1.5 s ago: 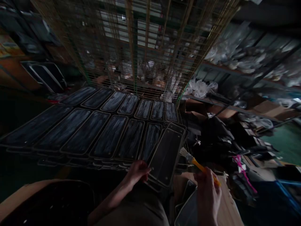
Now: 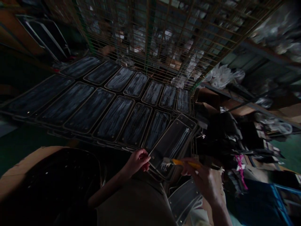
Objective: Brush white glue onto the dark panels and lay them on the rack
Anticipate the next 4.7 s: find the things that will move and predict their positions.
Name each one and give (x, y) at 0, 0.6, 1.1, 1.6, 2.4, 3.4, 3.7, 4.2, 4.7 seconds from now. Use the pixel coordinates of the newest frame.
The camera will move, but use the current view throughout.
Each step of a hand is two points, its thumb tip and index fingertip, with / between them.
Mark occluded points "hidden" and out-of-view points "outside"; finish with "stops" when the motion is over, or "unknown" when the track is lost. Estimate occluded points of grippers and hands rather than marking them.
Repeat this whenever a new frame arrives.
yellow-handled brush: (183, 163) (178, 152) (178, 146) (183, 136) (193, 133) (176, 174) (177, 157) (166, 177) (183, 176)
right hand: (187, 165)/(183, 162) (178, 154)/(176, 150) (183, 146)/(181, 145) (183, 139)/(181, 136) (194, 136)/(192, 134) (179, 181)/(176, 174) (178, 163)/(177, 158) (171, 182)/(168, 178) (186, 183)/(184, 176)

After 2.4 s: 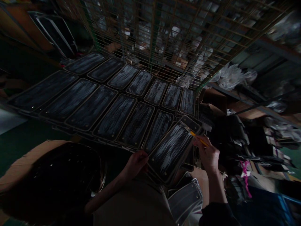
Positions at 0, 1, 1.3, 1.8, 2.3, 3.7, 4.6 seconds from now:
yellow-handled brush: (197, 137) (176, 181) (177, 162) (164, 182) (183, 183) (198, 137) hidden
dark rounded panel: (170, 149) (171, 149) (170, 149) (170, 147) (171, 149) (173, 149) (201, 101)
left hand: (149, 157)/(147, 159) (149, 159)/(147, 160) (149, 158)/(147, 159) (149, 158)/(147, 160) (150, 158)/(147, 159) (154, 161)/(151, 160) (185, 98)/(183, 96)
right hand: (197, 141)/(196, 138) (179, 189)/(175, 181) (179, 169)/(177, 163) (169, 189)/(167, 184) (186, 191)/(184, 183) (200, 141)/(199, 138) unknown

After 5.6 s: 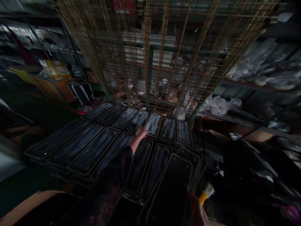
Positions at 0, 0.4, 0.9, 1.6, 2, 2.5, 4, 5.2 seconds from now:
yellow-handled brush: (204, 197) (209, 195) (193, 178) outside (195, 181) (181, 196) (183, 199) (200, 210)
dark rounded panel: (172, 190) (172, 190) (165, 195) (167, 190) (168, 187) (166, 185) (166, 185) (182, 192)
left hand: (147, 130)/(145, 133) (152, 183)/(148, 186) (151, 218)/(144, 221) (153, 204)/(148, 208) (155, 199)/(150, 203) (154, 199)/(150, 202) (153, 199)/(149, 203) (156, 200)/(152, 202)
right hand: (195, 209)/(191, 192) (203, 212)/(196, 194) (192, 183)/(190, 176) outside (199, 185)/(195, 181) (183, 202)/(178, 195) (192, 199)/(188, 198) (203, 216)/(199, 209)

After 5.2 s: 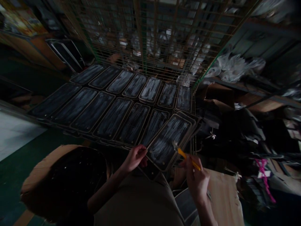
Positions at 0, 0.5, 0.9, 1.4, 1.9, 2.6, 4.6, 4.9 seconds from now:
yellow-handled brush: (186, 157) (195, 129) (194, 126) (194, 128) (175, 162) (197, 155) (216, 189) outside
dark rounded panel: (168, 141) (166, 142) (165, 142) (165, 141) (169, 139) (168, 142) (168, 93) (168, 93)
left hand: (149, 150)/(146, 151) (150, 149)/(148, 151) (151, 149)/(149, 151) (153, 149)/(150, 151) (155, 151)/(151, 152) (156, 151)/(151, 152) (166, 104)/(165, 105) (162, 127)/(158, 127)
right hand: (188, 160)/(186, 157) (196, 131)/(193, 130) (195, 129)/(193, 126) (194, 132)/(192, 129) (179, 166)/(174, 164) (201, 157)/(197, 154) (211, 201)/(212, 193) outside

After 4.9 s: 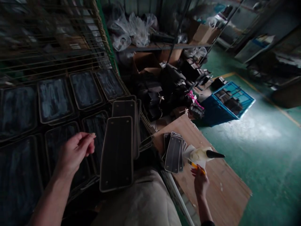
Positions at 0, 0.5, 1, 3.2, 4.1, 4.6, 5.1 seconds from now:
yellow-handled brush: (196, 166) (202, 160) (200, 162) hidden (126, 120) (130, 177) (114, 125)
dark rounded panel: (117, 153) (117, 152) (118, 152) (122, 147) stops
right hand: (199, 167)/(196, 166) (202, 159)/(200, 159) (199, 162)/(197, 161) unknown

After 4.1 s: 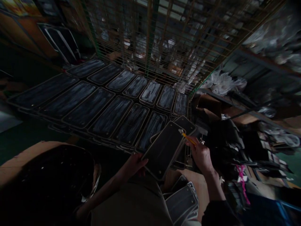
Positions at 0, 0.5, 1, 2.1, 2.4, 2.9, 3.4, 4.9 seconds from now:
yellow-handled brush: (189, 139) (174, 178) (180, 134) (173, 159) (190, 138) (183, 133) (173, 182) (179, 130)
left hand: (149, 159)/(146, 163) (149, 160)/(146, 164) (145, 156)/(144, 163) stops
right hand: (189, 143)/(187, 138) (178, 184)/(171, 176) (186, 137)/(184, 134) (180, 163)/(177, 159) (191, 143)/(189, 139) (186, 138)/(184, 134) (178, 190)/(173, 182) (182, 133)/(180, 130)

